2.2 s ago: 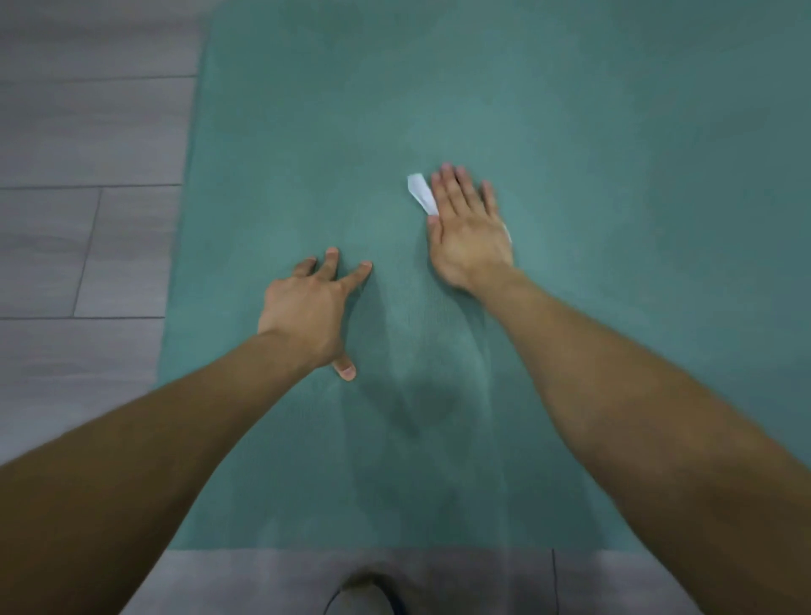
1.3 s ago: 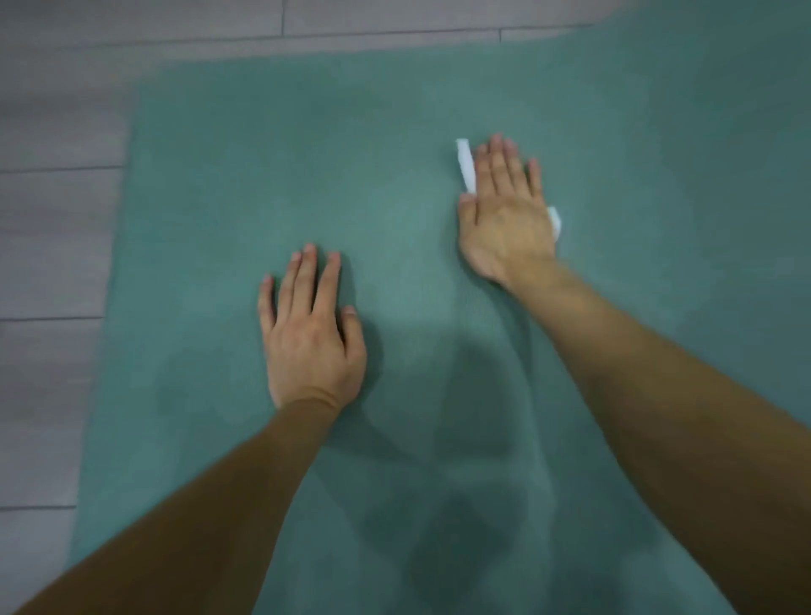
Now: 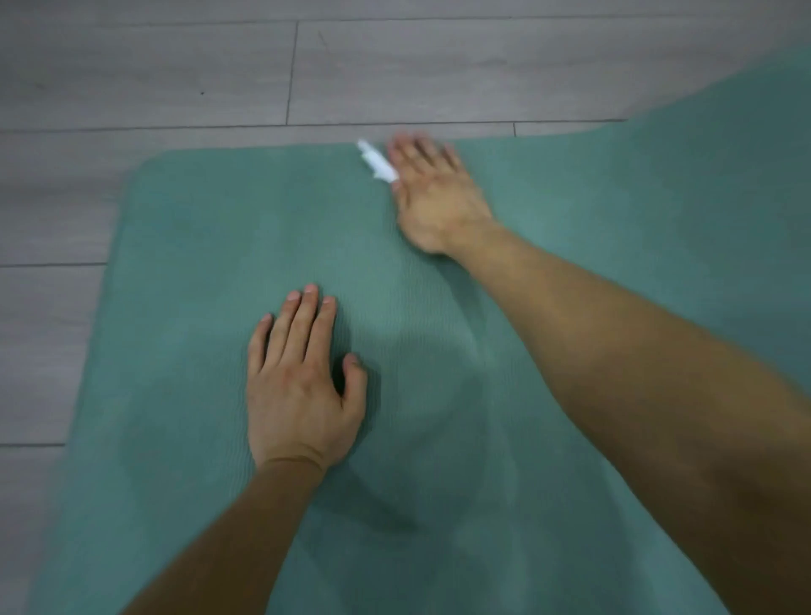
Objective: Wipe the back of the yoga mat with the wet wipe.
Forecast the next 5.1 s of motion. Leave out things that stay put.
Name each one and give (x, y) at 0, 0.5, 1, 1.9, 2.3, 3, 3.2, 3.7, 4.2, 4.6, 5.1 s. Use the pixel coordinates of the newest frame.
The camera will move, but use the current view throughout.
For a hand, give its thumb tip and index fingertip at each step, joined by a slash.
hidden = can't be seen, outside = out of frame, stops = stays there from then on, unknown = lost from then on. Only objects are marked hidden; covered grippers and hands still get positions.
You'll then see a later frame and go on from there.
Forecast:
white wet wipe: (381, 165) (462, 149) (478, 144) (384, 161) (469, 124) (515, 135) (429, 206) (441, 248) (476, 246) (476, 238) (505, 151)
left hand: (345, 353)/(320, 298) (346, 354)/(322, 300) (367, 352)/(354, 288) (421, 264)/(398, 210) (413, 260)/(388, 207) (414, 257)/(389, 204) stops
right hand: (397, 178)/(394, 136) (469, 174)/(485, 119) (495, 170)/(498, 162) (431, 177)/(413, 158) (512, 147)/(502, 152) (561, 158)/(545, 155) (472, 237)/(460, 234) (462, 246)/(479, 256) (485, 261)/(490, 251) (507, 252)/(486, 225) (519, 168)/(510, 174)

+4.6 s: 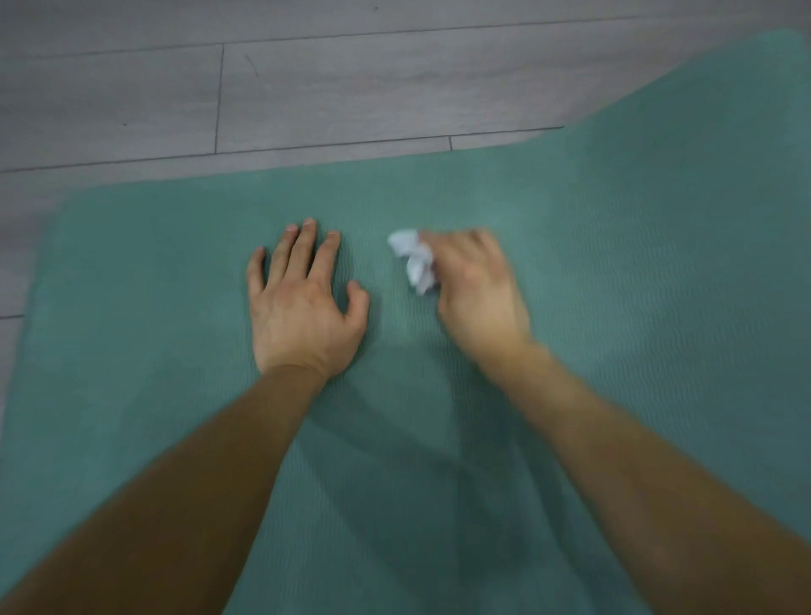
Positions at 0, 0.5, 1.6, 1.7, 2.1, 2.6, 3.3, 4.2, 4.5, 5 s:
white wet wipe: (416, 259) (439, 167) (437, 295) (442, 286) (440, 286) (429, 320) (465, 412) (460, 530) outside (538, 533)
left hand: (349, 278)/(325, 230) (349, 279)/(326, 230) (347, 274)/(330, 229) (345, 273)/(328, 231) (400, 449)/(385, 392) (387, 443)/(366, 390) (385, 438)/(363, 404) outside/(409, 488) outside outside
right hand: (448, 270)/(425, 244) (455, 183)/(446, 190) (457, 325)/(442, 322) (471, 303)/(460, 301) (475, 312)/(457, 306) (460, 346)/(437, 342) (489, 435)/(464, 434) (483, 551)/(474, 537) outside (575, 573)/(559, 551)

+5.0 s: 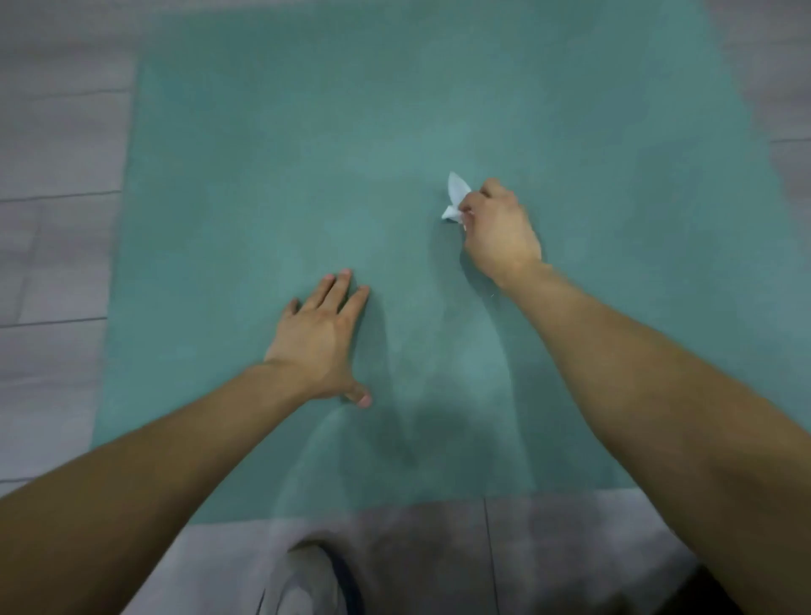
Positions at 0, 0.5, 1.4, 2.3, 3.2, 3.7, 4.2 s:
white wet wipe: (457, 200) (477, 290) (516, 271) (472, 288) (380, 400) (482, 313) (428, 347)
left hand: (378, 407)/(363, 276) (379, 407)/(365, 276) (351, 410)/(361, 339) (395, 342)/(391, 343) (282, 359)/(274, 363) (369, 432)/(373, 326) (371, 431)/(372, 327)
right hand: (479, 224)/(472, 218) (501, 302)/(489, 299) (520, 293)/(514, 280) (469, 309)/(479, 293) (397, 404)/(384, 400) (495, 319)/(485, 312) (446, 355)/(434, 354)

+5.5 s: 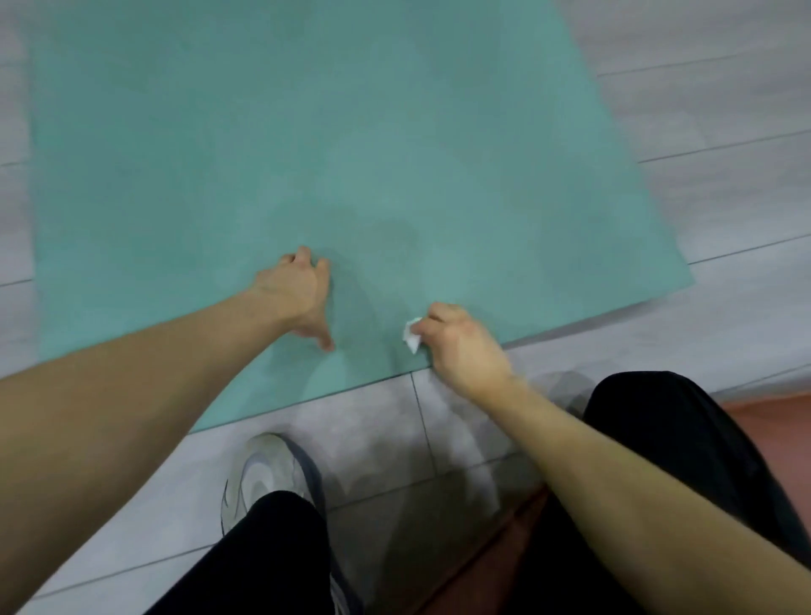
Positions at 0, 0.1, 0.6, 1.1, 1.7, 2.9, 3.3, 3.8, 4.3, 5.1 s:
white wet wipe: (413, 334) (491, 293) (513, 283) (520, 276) (413, 341) (378, 220) (378, 203) (427, 144) (451, 134) (434, 73)
left hand: (336, 357)/(319, 272) (343, 361)/(319, 272) (345, 358)/(341, 256) (392, 310)/(400, 195) (375, 292)/(391, 199) (357, 182)/(345, 151) (358, 182)/(346, 150) (358, 182)/(347, 150) (362, 130)/(338, 98) (355, 133)/(343, 100)
right hand: (438, 345)/(421, 343) (512, 306)/(496, 301) (523, 292)/(519, 282) (535, 292)/(531, 289) (427, 337)/(420, 337) (398, 224)/(380, 224) (393, 207)/(377, 211) (421, 156)/(436, 160) (457, 150)/(455, 141) (435, 80)/(430, 79)

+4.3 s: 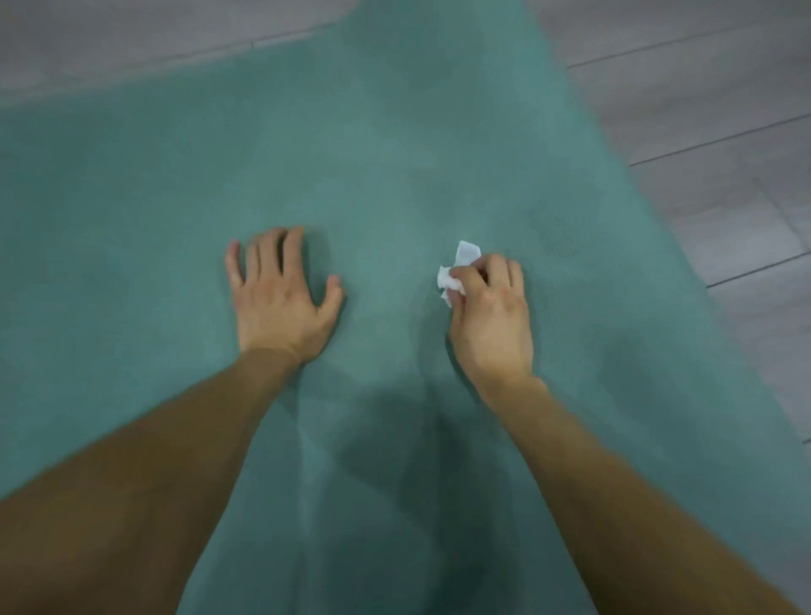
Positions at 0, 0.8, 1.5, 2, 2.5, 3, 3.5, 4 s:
white wet wipe: (456, 271) (425, 184) (386, 142) (379, 91) (361, 90) (280, 107) (332, 22) (264, 52)
left hand: (335, 273)/(301, 234) (327, 277)/(308, 234) (293, 212)/(269, 177) (284, 201)/(259, 171) (285, 193)/(268, 178) (283, 187)/(265, 156) stops
right hand: (466, 292)/(462, 279) (428, 195)/(421, 191) (398, 137)/(392, 147) (393, 99)/(385, 103) (375, 92)/(371, 96) (305, 121)/(291, 121) (350, 15)/(351, 24) (283, 63)/(274, 69)

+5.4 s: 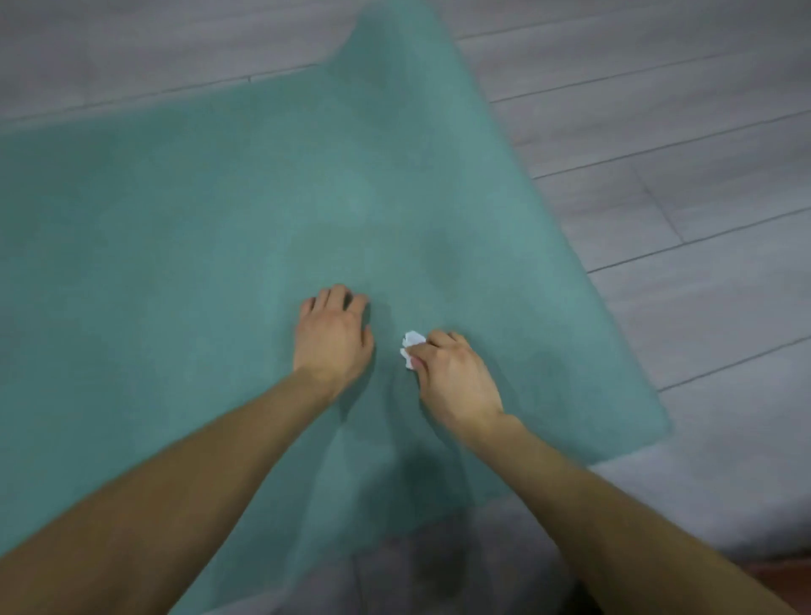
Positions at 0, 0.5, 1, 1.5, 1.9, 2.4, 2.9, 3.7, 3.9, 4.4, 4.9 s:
white wet wipe: (412, 347) (489, 427) (534, 423) (577, 379) (611, 368) (523, 457) (614, 377) (626, 407) (651, 382) (635, 362) (566, 358)
left hand: (365, 334)/(361, 311) (446, 491)/(417, 396) (443, 497)/(419, 395) (442, 493)/(416, 392) (435, 488)/(420, 377) (493, 413)/(501, 377) (479, 405)/(476, 372) (478, 404)/(473, 367) (484, 404)/(472, 361) (478, 402)/(471, 362) (468, 404)/(469, 356)
right hand: (415, 356)/(411, 357) (492, 450)/(487, 447) (538, 440)/(550, 440) (595, 381)/(587, 373) (616, 376)/(616, 366) (538, 464)/(533, 453) (623, 385)/(615, 377) (629, 415)/(620, 401) (659, 397)/(652, 382) (647, 372)/(639, 359) (594, 386)/(573, 361)

